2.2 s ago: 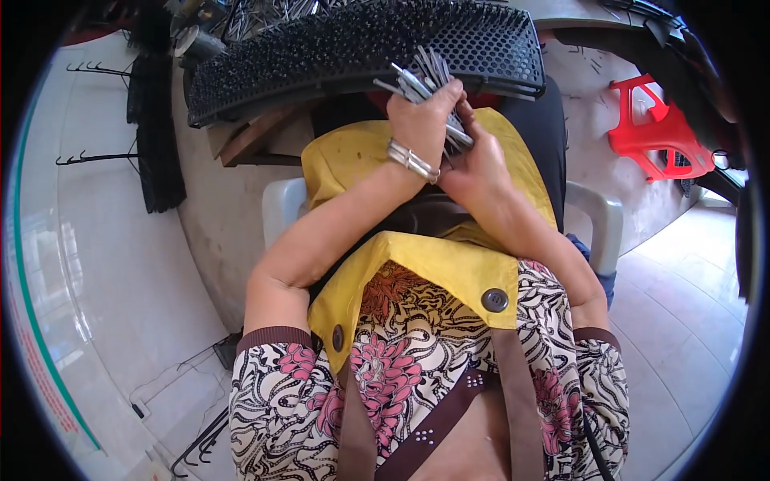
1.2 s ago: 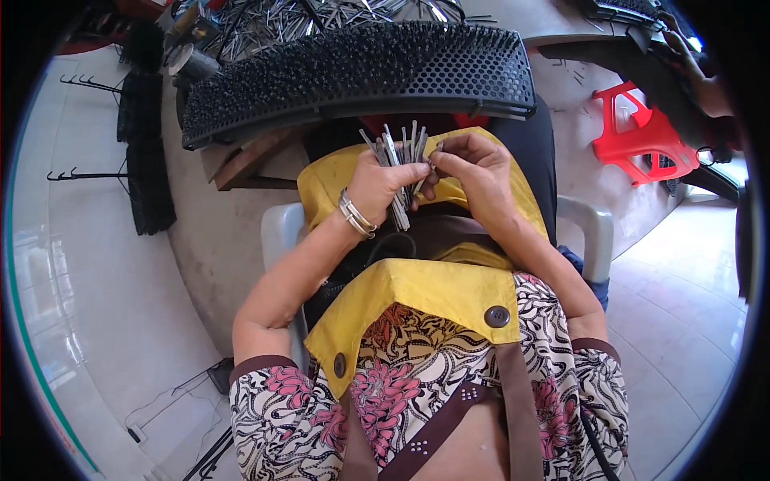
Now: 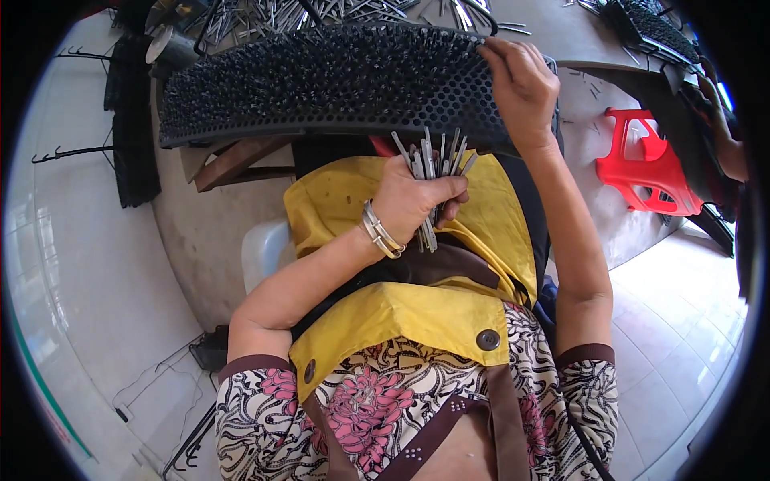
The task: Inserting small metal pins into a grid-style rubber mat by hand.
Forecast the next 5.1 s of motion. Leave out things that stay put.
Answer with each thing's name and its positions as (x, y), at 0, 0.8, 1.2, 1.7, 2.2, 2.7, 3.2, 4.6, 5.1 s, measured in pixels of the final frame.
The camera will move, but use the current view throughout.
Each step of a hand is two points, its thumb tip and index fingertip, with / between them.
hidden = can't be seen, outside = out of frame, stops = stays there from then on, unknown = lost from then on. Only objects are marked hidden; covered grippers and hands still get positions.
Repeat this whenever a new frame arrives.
bundle of metal pins: (431, 184) (424, 181) (424, 188) (422, 193) (418, 193) (417, 190) (414, 190) (411, 183) (403, 176)
thin metal pin: (467, 167) (457, 172) (488, 72) (464, 68) hidden hidden hidden hidden hidden
thin metal pin: hidden hidden hidden (451, 161) (451, 163) (477, 130) (466, 57) hidden hidden
thin metal pin: hidden hidden hidden hidden hidden (470, 165) (462, 159) (459, 63) hidden
left hand: (463, 184)/(460, 186) (462, 175)/(459, 169) (459, 179)/(455, 183) (456, 186)/(455, 190) (456, 183)/(455, 186) (453, 179)/(452, 181) (448, 177)/(447, 180) (438, 169)/(439, 176) (432, 161)/(431, 165)
right hand: (489, 49)/(491, 42) (470, 155)/(469, 144) (511, 67)/(518, 55) (475, 73)/(472, 61) (457, 154)/(458, 144) (502, 106)/(497, 100) (479, 60)/(481, 50) (467, 65)/(465, 55) (459, 119)/(456, 101)

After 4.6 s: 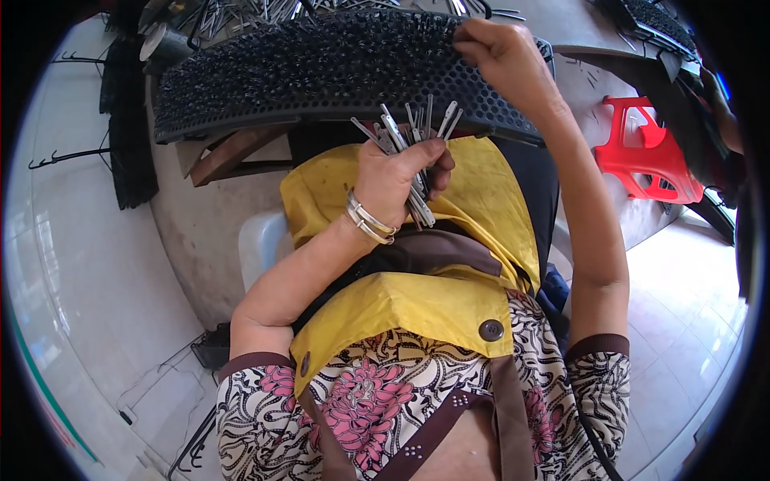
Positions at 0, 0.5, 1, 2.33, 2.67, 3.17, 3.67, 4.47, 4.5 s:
bundle of metal pins: (413, 156) (405, 149) (412, 158) (416, 165) (416, 166) stops
thin metal pin: (446, 120) (437, 110) (480, 56) (439, 68) hidden hidden hidden hidden hidden
thin metal pin: hidden hidden hidden (440, 125) (442, 131) (458, 49) hidden hidden hidden
thin metal pin: hidden hidden hidden hidden hidden hidden (433, 130) (423, 74) (422, 76)
left hand: (439, 142)/(440, 150) (433, 134)/(432, 138) (439, 141)/(438, 145) (452, 151)/(447, 151) (454, 152)/(450, 152) (454, 158)/(452, 154) (454, 162)/(452, 160) stops
right hand: (463, 45)/(462, 36) (458, 94)/(454, 78) (501, 49)/(503, 40) (454, 65)/(451, 56) (446, 117)/(445, 107) (472, 46)/(478, 35) (442, 99)/(440, 83) (439, 74)/(437, 66) (438, 77)/(435, 68)

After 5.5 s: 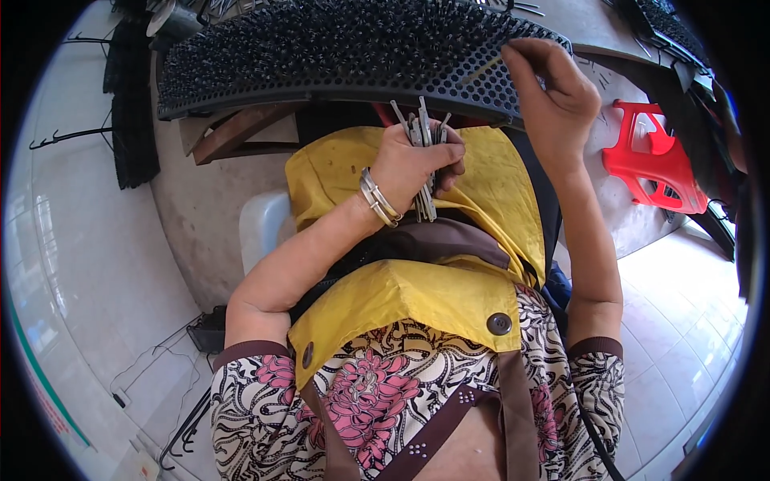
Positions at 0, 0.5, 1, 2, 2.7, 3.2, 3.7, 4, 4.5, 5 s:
bundle of metal pins: (422, 156) (426, 157) (428, 160) (440, 166) (477, 154) (473, 164) (477, 174) (472, 171) (465, 157) (456, 81)
thin metal pin: (481, 71) (438, 68) hidden hidden hidden hidden hidden hidden hidden hidden
thin metal pin: hidden (448, 127) (460, 116) hidden hidden hidden hidden hidden hidden hidden
thin metal pin: hidden hidden hidden (453, 133) (517, 26) (499, 28) hidden hidden hidden hidden
thin metal pin: hidden hidden hidden hidden hidden hidden hidden (519, 63) (480, 42) hidden
left hand: (461, 149)/(460, 149) (463, 150)/(462, 150) (469, 159)/(469, 154) (482, 174)/(484, 166) (517, 160)/(516, 159) (513, 171)/(514, 168) (517, 182)/(513, 179) (512, 177)/(509, 176) (507, 152)/(506, 156) (501, 61)/(491, 31)
right hand: (505, 58)/(508, 49) (456, 82)/(445, 67) (482, 98)/(481, 88) (463, 114)/(464, 104) (530, 30)/(537, 27) (510, 36)/(514, 30) (489, 110)/(492, 99) (535, 50)/(536, 44) (496, 49)/(494, 37) (520, 84)/(480, 75)

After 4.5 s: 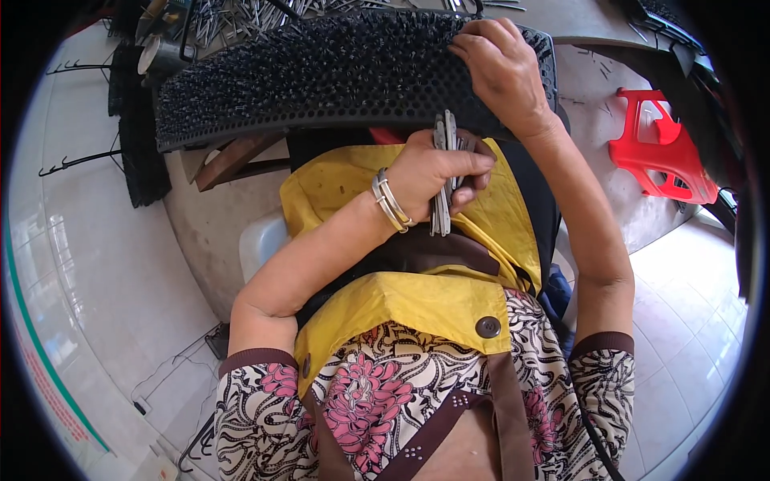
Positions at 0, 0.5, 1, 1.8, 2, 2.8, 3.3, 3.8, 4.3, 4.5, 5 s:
bundle of metal pins: (444, 168) (420, 96) (443, 92) (449, 113) (429, 120) (401, 166) (410, 166) (415, 168) (407, 159) (399, 155) (407, 186)
thin metal pin: hidden hidden hidden hidden hidden (430, 160) (484, 69) (452, 24) hidden hidden hidden
thin metal pin: hidden hidden hidden hidden hidden hidden hidden (438, 140) (438, 135) (472, 80) (460, 20)
left hand: (487, 159)/(487, 162) (463, 68)/(451, 36) (496, 93)/(456, 51) (473, 123)/(469, 108) (455, 129)/(456, 122) (422, 159)/(430, 156) (432, 156)/(429, 151) (437, 153)/(437, 155) (437, 148)/(433, 144) (425, 147)/(425, 144) (429, 185)/(428, 177)
right hand: (468, 50)/(464, 39) (492, 88)/(450, 83) (495, 87)/(454, 68) (451, 117)/(428, 112) (440, 127)/(423, 128) (436, 142)/(432, 141) (505, 51)/(506, 45) (462, 26)/(464, 17) (449, 122)/(446, 114) (487, 64)/(485, 58) (467, 21)/(470, 12)

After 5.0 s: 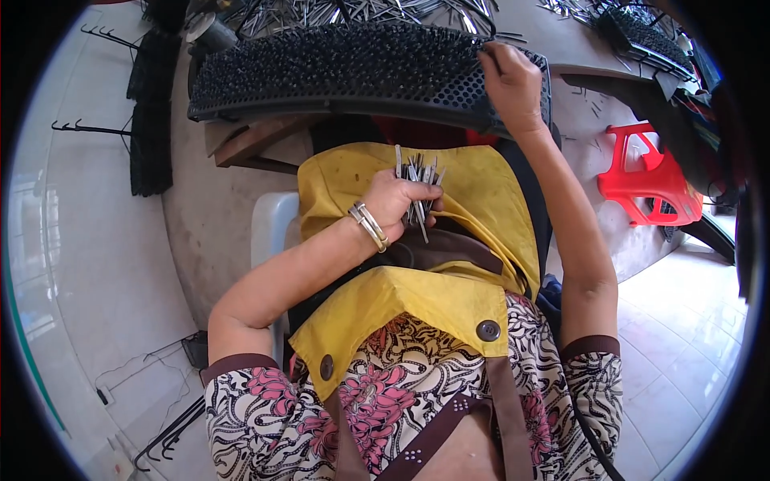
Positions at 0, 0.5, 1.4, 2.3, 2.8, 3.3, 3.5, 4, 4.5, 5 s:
bundle of metal pins: (419, 190) (427, 150) (421, 156) (416, 156) (418, 156) (416, 152) (419, 154) (415, 154) (414, 152) (421, 155)
thin metal pin: hidden (456, 133) (477, 107) hidden hidden hidden hidden hidden hidden hidden
thin metal pin: hidden hidden hidden (449, 134) (472, 51) hidden hidden hidden hidden hidden
thin metal pin: hidden hidden hidden hidden hidden (441, 139) (448, 141) (466, 56) hidden hidden
thin metal pin: hidden hidden hidden hidden hidden hidden hidden hidden (431, 133) (459, 78)
left hand: (439, 190)/(438, 184) (454, 148)/(447, 139) (439, 146)/(442, 147) (449, 149)/(446, 147) (443, 151)/(439, 143) (446, 146)/(442, 136) (448, 146)/(442, 139) (442, 145)/(438, 141) (445, 141)/(441, 139) (449, 143)/(447, 147)
right hand: (485, 51)/(488, 45) (472, 59)/(475, 54) (493, 93)/(492, 90) (457, 101)/(457, 97) (478, 54)/(483, 45) (452, 121)/(451, 113) (456, 132)/(456, 125) (476, 59)/(480, 52) (453, 116)/(451, 107) (477, 61)/(481, 52)

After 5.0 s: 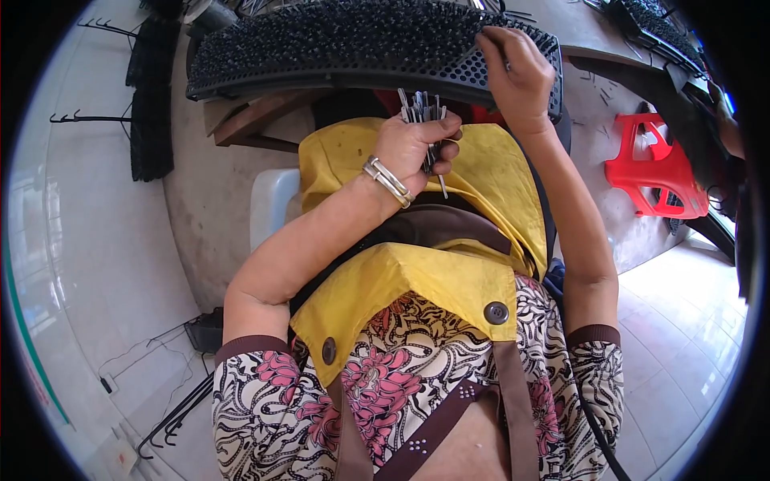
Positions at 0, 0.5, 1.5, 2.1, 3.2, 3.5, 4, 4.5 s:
bundle of metal pins: (426, 130) (431, 129) (432, 128) (470, 86) (471, 132) (485, 144) (468, 139) (472, 145)
thin metal pin: hidden (452, 115) (436, 54) hidden hidden hidden hidden hidden
thin metal pin: hidden hidden hidden hidden (496, 129) (507, 145) (546, 59) (504, 38)
left hand: (455, 118)/(453, 123) (465, 124)/(459, 123) (461, 125)/(454, 127) (497, 68)/(502, 81) (493, 125)/(498, 123) (506, 141)/(514, 144) (486, 134)/(490, 134) (494, 144)/(491, 140)
right hand: (484, 37)/(488, 28) (459, 82)/(460, 74) (439, 50)/(449, 45) (438, 223)/(459, 208) (519, 144)/(522, 142) (517, 141)/(515, 139) (559, 60)/(559, 59) (515, 41)/(520, 38)

